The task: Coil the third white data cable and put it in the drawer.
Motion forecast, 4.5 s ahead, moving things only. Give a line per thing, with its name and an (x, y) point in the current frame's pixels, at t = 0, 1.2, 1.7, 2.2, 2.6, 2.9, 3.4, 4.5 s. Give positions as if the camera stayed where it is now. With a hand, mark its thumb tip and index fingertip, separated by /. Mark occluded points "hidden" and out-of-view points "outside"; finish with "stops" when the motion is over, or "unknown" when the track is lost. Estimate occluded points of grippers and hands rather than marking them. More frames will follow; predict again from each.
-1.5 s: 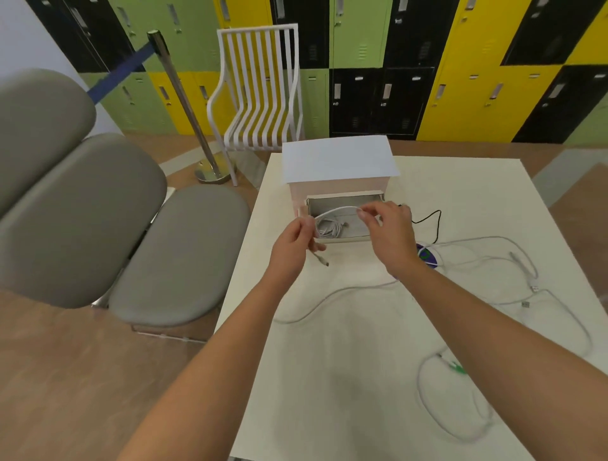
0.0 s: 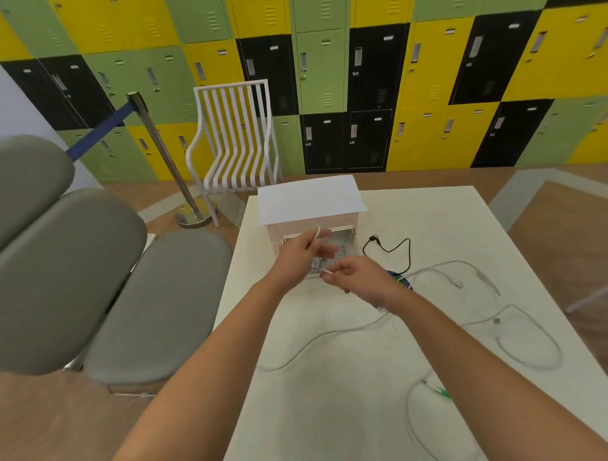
white data cable: (325, 271) (333, 255) (334, 255) (342, 230) (345, 242) (340, 247) (344, 248) (355, 268)
left hand: (318, 235)/(329, 233) (312, 206)/(323, 199) (332, 238)/(341, 235) (328, 231)/(333, 247) (329, 222)/(350, 222) (335, 213)/(350, 211) (345, 242)/(348, 250) (348, 243)/(347, 265)
right hand: (322, 273)/(325, 278) (337, 267)/(339, 266) (335, 258)/(342, 262) (353, 229)/(348, 228) (356, 247)/(348, 245) (346, 252)/(350, 264) (346, 266)/(340, 269) (360, 250)/(361, 264)

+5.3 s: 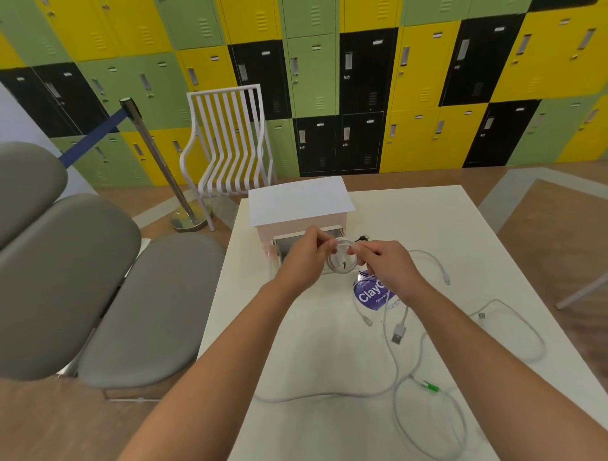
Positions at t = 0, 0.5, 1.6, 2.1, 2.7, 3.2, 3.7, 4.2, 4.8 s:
white data cable: (342, 257) (342, 259) (336, 260) (326, 243) (340, 250) (346, 251) (329, 235) (333, 236) (335, 239)
left hand: (334, 238)/(331, 241) (340, 251)/(337, 246) (330, 253)/(331, 258) (314, 244)/(318, 239) (328, 251)/(330, 246) (336, 248)/(337, 247) (317, 232)/(317, 231) (326, 240)/(327, 239) (327, 245)/(330, 246)
right hand: (355, 243)/(347, 251) (355, 244)/(347, 253) (352, 247)/(343, 258) (350, 277)/(347, 277) (360, 255)/(357, 248) (345, 253)/(346, 255) (352, 302)/(349, 287) (338, 262)/(344, 266) (332, 264)/(336, 268)

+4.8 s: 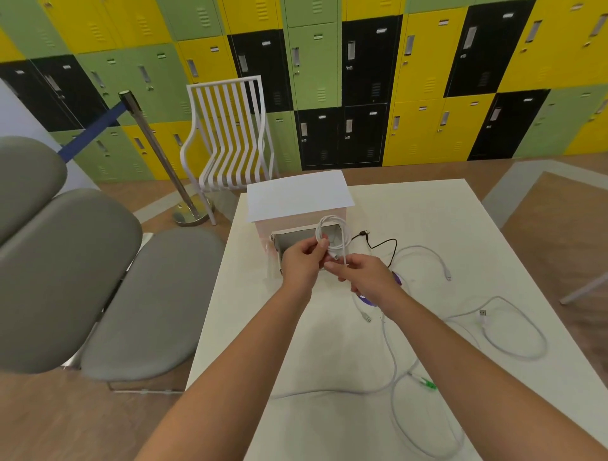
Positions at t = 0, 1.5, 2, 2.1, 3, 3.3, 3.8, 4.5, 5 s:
white data cable: (333, 235) (332, 256) (329, 266) (329, 266) (334, 251) (336, 251) (340, 253) (336, 262) (327, 258)
left hand: (324, 242)/(327, 242) (338, 252)/(333, 259) (323, 252)/(324, 260) (323, 252)/(324, 261) (323, 243)/(331, 248) (324, 241)/(334, 245) (326, 246)/(339, 252) (330, 240)/(337, 257) (307, 243)/(318, 252)
right hand: (329, 261)/(333, 265) (340, 250)/(347, 256) (333, 254)/(338, 250) (341, 256)/(340, 249) (352, 246)/(343, 244) (349, 250)/(338, 247) (337, 259)/(337, 250) (336, 273)/(327, 246) (328, 279)/(329, 252)

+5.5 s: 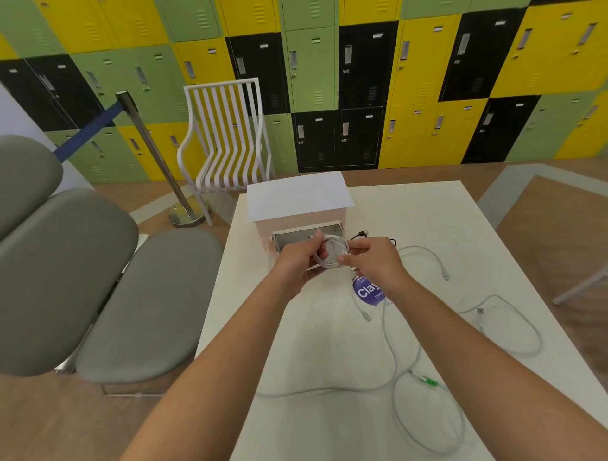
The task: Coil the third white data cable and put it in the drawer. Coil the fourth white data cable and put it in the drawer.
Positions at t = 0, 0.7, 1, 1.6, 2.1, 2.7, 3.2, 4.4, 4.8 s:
white data cable: (332, 251) (330, 254) (322, 262) (316, 261) (325, 245) (324, 246) (320, 248) (323, 255) (323, 255)
left hand: (319, 232)/(330, 246) (321, 245)/(324, 248) (314, 256)/(313, 253) (309, 261)/(308, 255) (300, 261)/(299, 257) (300, 256)/(307, 245) (299, 256)/(307, 243) (315, 379)/(307, 376) (304, 379)/(302, 380)
right hand: (336, 259)/(341, 246) (337, 255)/(345, 251) (334, 261)/(335, 256) (325, 254)/(328, 252) (332, 241)/(336, 241) (331, 245)/(337, 246) (337, 250)/(337, 252) (328, 375)/(328, 374) (325, 389)/(323, 376)

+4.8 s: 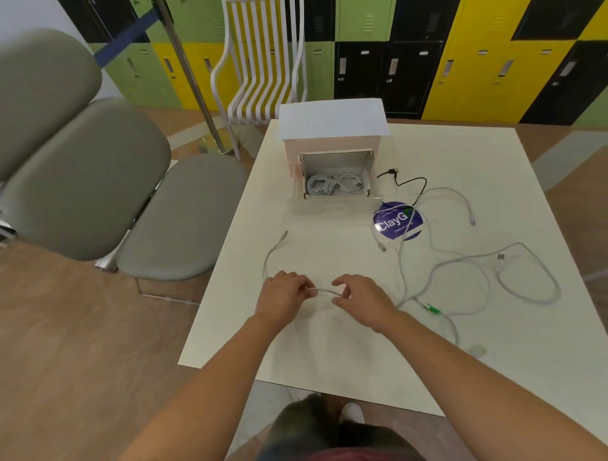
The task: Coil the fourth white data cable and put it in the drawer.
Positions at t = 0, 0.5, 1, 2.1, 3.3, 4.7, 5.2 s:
grey-white data cable: (401, 302) (385, 212) (359, 182) (337, 181) (334, 156) (334, 150) (322, 157)
left hand: (315, 287)/(312, 289) (302, 236)/(308, 252) (346, 178)/(340, 202) (329, 127)/(344, 122) (321, 127)/(350, 133) (321, 140)/(342, 152) (307, 115)/(333, 110)
right hand: (333, 298)/(332, 288) (365, 218)/(363, 223) (358, 183)/(360, 173) (335, 185)/(334, 190) (354, 157)/(342, 137) (359, 137)/(342, 127) (342, 174)/(335, 163)

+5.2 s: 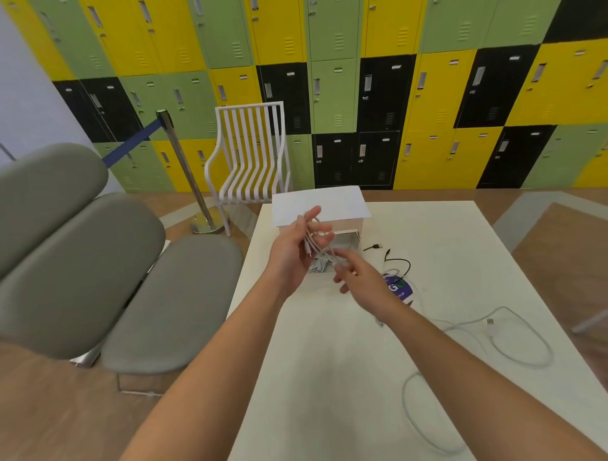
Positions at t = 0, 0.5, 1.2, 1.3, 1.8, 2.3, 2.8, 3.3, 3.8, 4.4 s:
grey-white data cable: (317, 246) (324, 248) (336, 248) (339, 249) (342, 251) (342, 263) (341, 265) (346, 260) (341, 258) (345, 252)
left hand: (304, 217)/(324, 210) (326, 225)/(334, 220) (322, 227)/(332, 242) (322, 227)/(327, 243) (323, 228)/(329, 243) (334, 237)/(331, 258) (338, 238)/(338, 252) (343, 258)/(348, 245) (343, 249)/(337, 243) (333, 249)/(337, 242)
right hand: (336, 261)/(329, 251) (333, 264)/(332, 263) (356, 228)/(343, 222) (356, 232)/(343, 228) (346, 235)/(342, 251) (348, 240)/(343, 261) (350, 246)/(348, 264) (356, 244)/(353, 261) (353, 242)/(350, 261) (359, 235)/(351, 248)

